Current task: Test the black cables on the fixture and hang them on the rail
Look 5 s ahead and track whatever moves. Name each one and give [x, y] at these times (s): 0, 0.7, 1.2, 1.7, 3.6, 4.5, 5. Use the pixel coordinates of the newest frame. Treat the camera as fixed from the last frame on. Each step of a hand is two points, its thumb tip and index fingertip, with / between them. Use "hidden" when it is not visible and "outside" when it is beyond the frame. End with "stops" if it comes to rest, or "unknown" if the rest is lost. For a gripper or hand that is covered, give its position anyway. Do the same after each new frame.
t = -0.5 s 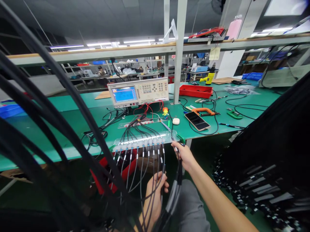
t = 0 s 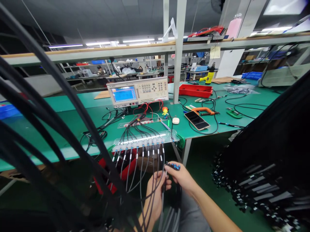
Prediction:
bunch of black cables: [174, 205] [173, 190] [173, 189] [172, 188] [172, 205] [172, 188] [170, 186]
right hand: [165, 165]/[166, 169] [172, 142]/[171, 147] [172, 141]/[171, 145] [173, 144]/[171, 145] [170, 157]/[172, 164] [174, 143]/[173, 146] [174, 142]/[172, 145]

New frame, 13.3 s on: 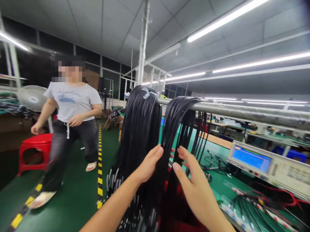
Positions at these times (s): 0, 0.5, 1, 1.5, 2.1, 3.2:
bunch of black cables: [173, 139] [177, 141] [181, 142] [180, 143] [182, 144] [181, 147]
right hand: [177, 164]/[178, 149] [177, 157]/[174, 149] [189, 154]/[184, 150] unknown

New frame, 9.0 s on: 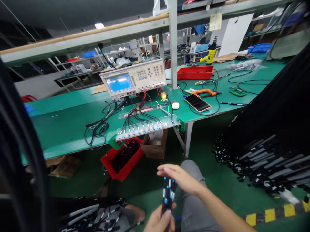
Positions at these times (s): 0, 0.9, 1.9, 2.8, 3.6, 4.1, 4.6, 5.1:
bunch of black cables: [168, 200] [158, 187] [157, 169] [152, 164] [152, 164] [149, 165] [148, 166] [146, 167]
black cable with blue connector: hidden [165, 176] [167, 141] stops
black cable with blue connector: hidden hidden hidden hidden [152, 151] [154, 145] stops
left hand: [170, 210]/[176, 209] [162, 176]/[163, 177] [161, 161]/[161, 159] [152, 155]/[152, 151] [155, 154]/[155, 153] [149, 157]/[150, 152] [152, 156]/[151, 155] [145, 155]/[147, 153]
right hand: [164, 167]/[157, 169] [165, 163]/[164, 167] [163, 128]/[161, 130] [158, 134]/[156, 135] [152, 143]/[148, 145] [152, 136]/[151, 137] [152, 138]/[149, 140] [147, 140]/[147, 141]

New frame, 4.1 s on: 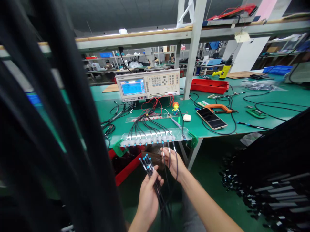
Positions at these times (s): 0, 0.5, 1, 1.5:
bunch of black cables: [155, 182] [155, 184] [152, 184] [152, 190]
right hand: [163, 149]/[160, 149] [162, 151]/[158, 152] [157, 153]/[155, 153] [158, 150]/[155, 150]

